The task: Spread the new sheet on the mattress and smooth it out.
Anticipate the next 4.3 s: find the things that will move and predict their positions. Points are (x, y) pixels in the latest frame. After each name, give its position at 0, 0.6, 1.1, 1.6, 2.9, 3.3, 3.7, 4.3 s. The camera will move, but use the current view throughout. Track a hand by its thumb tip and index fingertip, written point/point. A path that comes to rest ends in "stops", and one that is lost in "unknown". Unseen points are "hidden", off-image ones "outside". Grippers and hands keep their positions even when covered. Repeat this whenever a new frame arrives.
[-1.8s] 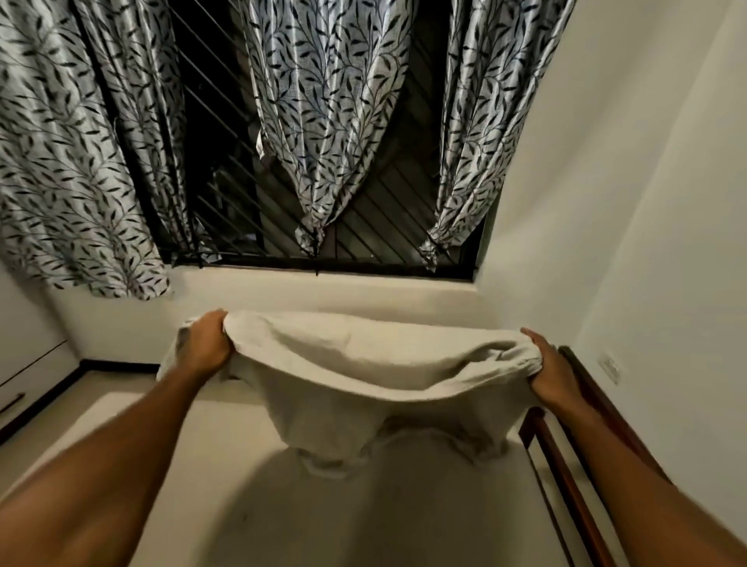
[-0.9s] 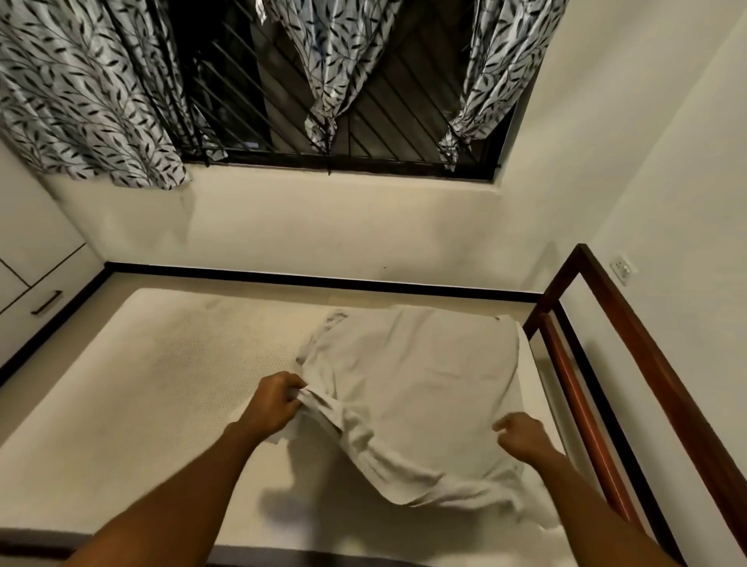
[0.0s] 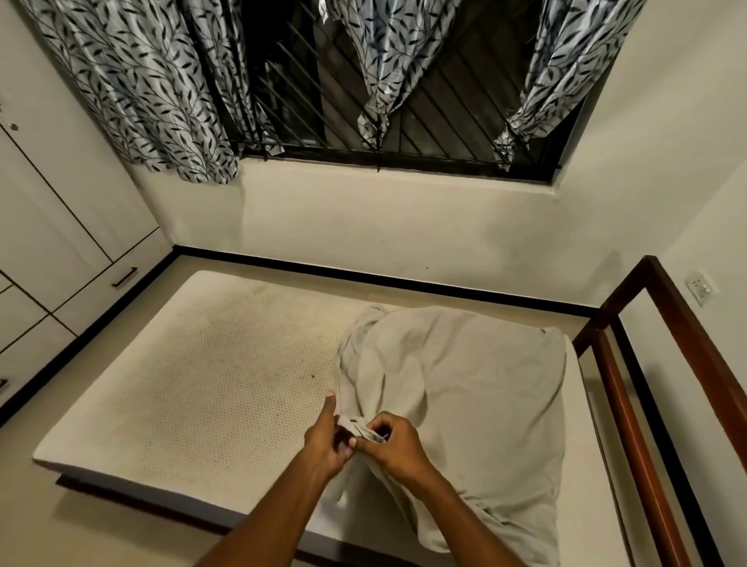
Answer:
light grey bed sheet: (467, 415) (469, 409) (473, 409) (470, 406) (338, 338) (230, 308) (222, 325) (239, 304)
left hand: (341, 396)/(354, 418) (358, 407)/(365, 402) (390, 404)/(378, 402) (382, 460)/(358, 455) (228, 307)/(231, 306) (81, 240)/(79, 242) (174, 313)/(177, 320) (253, 328)/(264, 321)
right hand: (351, 441)/(364, 436) (398, 409)/(400, 413) (421, 401)/(417, 399) (399, 439)/(404, 431) (297, 299)/(284, 296) (304, 241)/(298, 231) (284, 278)/(283, 287) (260, 335)/(254, 340)

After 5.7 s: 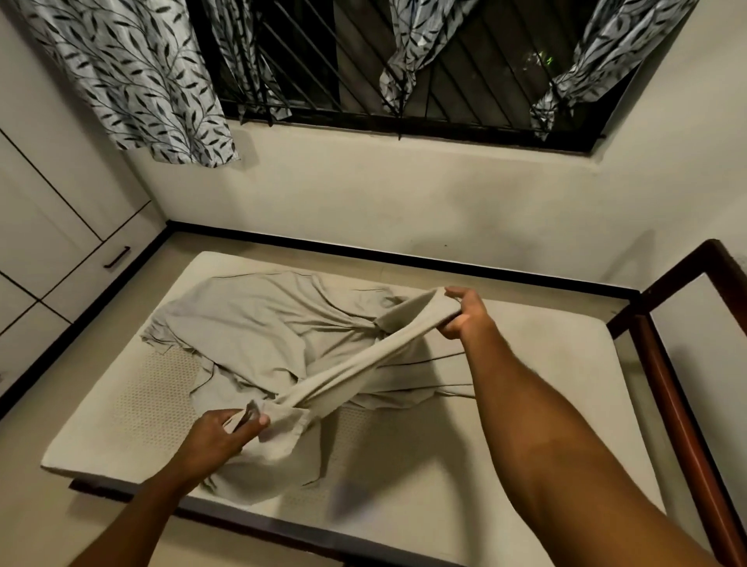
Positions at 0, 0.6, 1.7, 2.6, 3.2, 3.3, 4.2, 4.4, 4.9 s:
light grey bed sheet: (315, 357) (320, 360) (341, 358) (358, 373) (425, 353) (445, 345) (455, 376) (459, 384) (456, 397)
left hand: (264, 417)/(253, 437) (210, 377)/(210, 398) (238, 354)/(234, 370) (439, 451)/(429, 454) (596, 372)/(587, 386) (618, 373)/(610, 385) (605, 487)/(607, 476) (590, 468)/(592, 467) (633, 544)/(625, 530)
right hand: (440, 296)/(441, 299) (488, 274)/(482, 270) (577, 282)/(573, 293) (619, 395)/(608, 397) (658, 230)/(661, 223) (661, 251)/(667, 250) (682, 452)/(672, 437) (708, 475)/(695, 466) outside/(731, 492)

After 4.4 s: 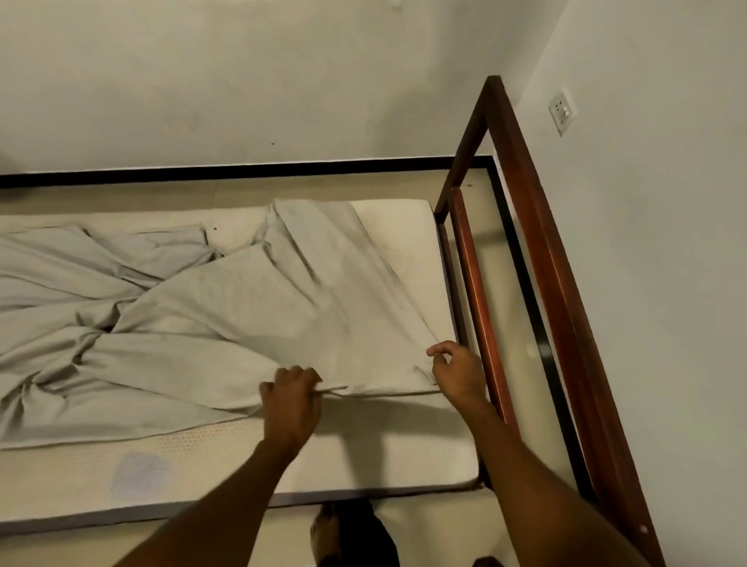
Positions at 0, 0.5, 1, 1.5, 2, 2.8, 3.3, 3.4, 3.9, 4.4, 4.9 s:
light grey bed sheet: (204, 327) (185, 348) (204, 352) (260, 363) (279, 369) (299, 364) (313, 388) (312, 388) (315, 393) (314, 379) (302, 363)
left hand: (312, 393)/(317, 391) (327, 470)/(328, 454) (330, 474)/(341, 452) (379, 531)/(384, 511) (384, 542)/(387, 527) (408, 539)/(410, 523) (417, 559)/(423, 547) outside/(431, 560) outside outside (405, 485)/(411, 485)
right hand: (441, 361)/(428, 357) (460, 386)/(449, 377) (449, 419)/(446, 410) (474, 455)/(470, 423) (466, 492)/(471, 451) (483, 491)/(463, 461) (495, 505)/(490, 512) (497, 510)/(492, 517) (500, 519)/(496, 518) (476, 512)/(478, 512) (466, 429)/(461, 426)

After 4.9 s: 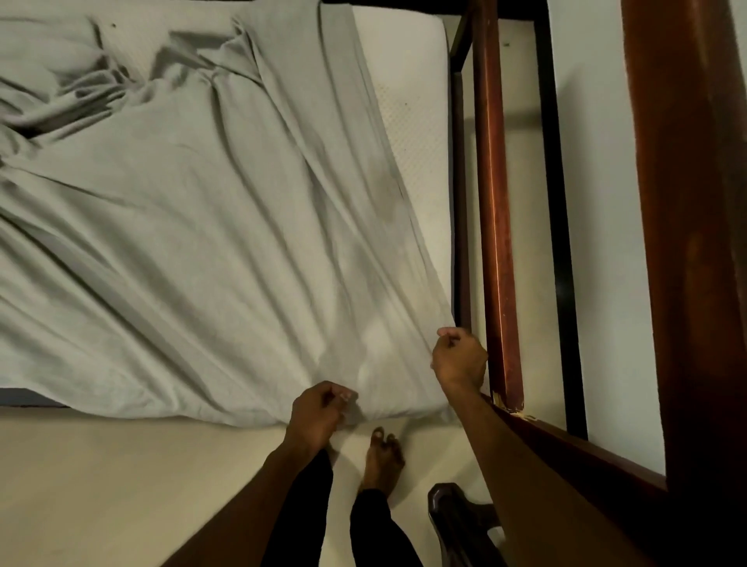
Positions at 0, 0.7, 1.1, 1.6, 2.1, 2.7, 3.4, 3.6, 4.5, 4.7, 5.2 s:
light grey bed sheet: (216, 222) (227, 207) (245, 193) (251, 165) (257, 176) (267, 169) (269, 169) (263, 175) (253, 192) (254, 175) (226, 186)
left hand: (344, 398)/(353, 399) (311, 235)/(313, 213) (323, 219)/(325, 193) (325, 133)/(323, 112) (332, 119)/(319, 97) (362, 122)/(334, 86) (361, 119)/(332, 88) (359, 136)/(337, 102) (220, 27)/(209, 32) outside (294, 190)/(282, 161)
right hand: (443, 337)/(435, 331) (389, 201)/(375, 168) (458, 183)/(462, 163) (413, 80)/(408, 74) (425, 44)/(422, 36) (388, 9)/outside outside (339, 94)/(353, 63) (333, 110)/(344, 82) (322, 122)/(333, 85) (330, 191)/(342, 152)

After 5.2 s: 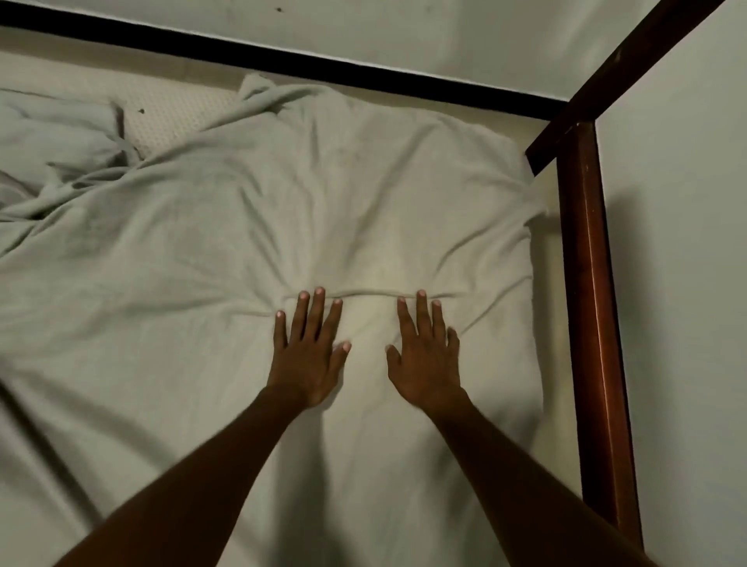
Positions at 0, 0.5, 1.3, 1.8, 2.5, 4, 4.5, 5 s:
light grey bed sheet: (251, 304) (234, 359) (279, 459) (296, 481) (301, 456) hidden hidden (320, 453)
left hand: (345, 342)/(333, 301) (349, 512)/(334, 447) outside outside outside unknown
right hand: (389, 344)/(408, 298) (418, 510)/(430, 452) outside unknown

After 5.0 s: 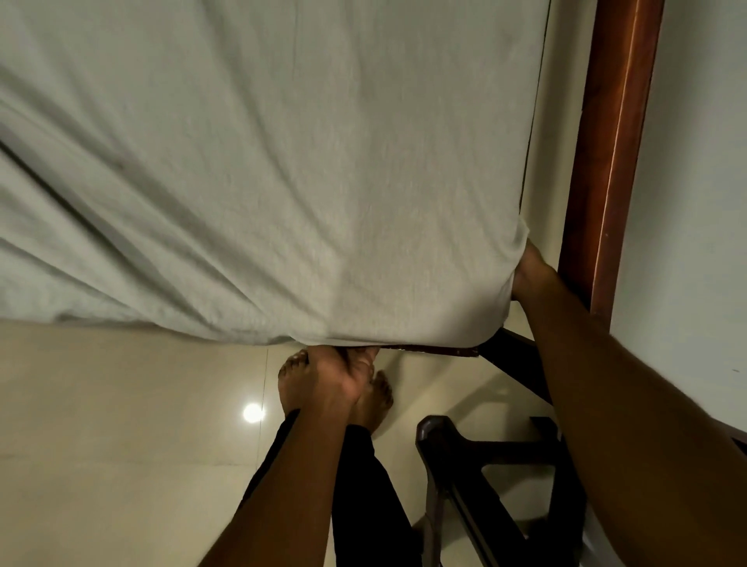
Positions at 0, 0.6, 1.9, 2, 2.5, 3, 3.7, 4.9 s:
light grey bed sheet: (274, 164) (258, 167) (240, 171) (232, 166) (243, 178) (249, 176) (255, 175) hidden
left hand: (329, 309)/(347, 307) (352, 339)/(362, 327) (333, 345)/(351, 336) (331, 342)/(349, 334) (333, 350)/(351, 347) (321, 345)/(343, 332) (329, 348)/(351, 343) unknown
right hand: (500, 226)/(481, 240) (506, 259)/(498, 268) (515, 240)/(491, 250) (508, 254)/(491, 260) (499, 273)/(495, 271) (502, 216)/(473, 233) (524, 232)/(496, 245) unknown

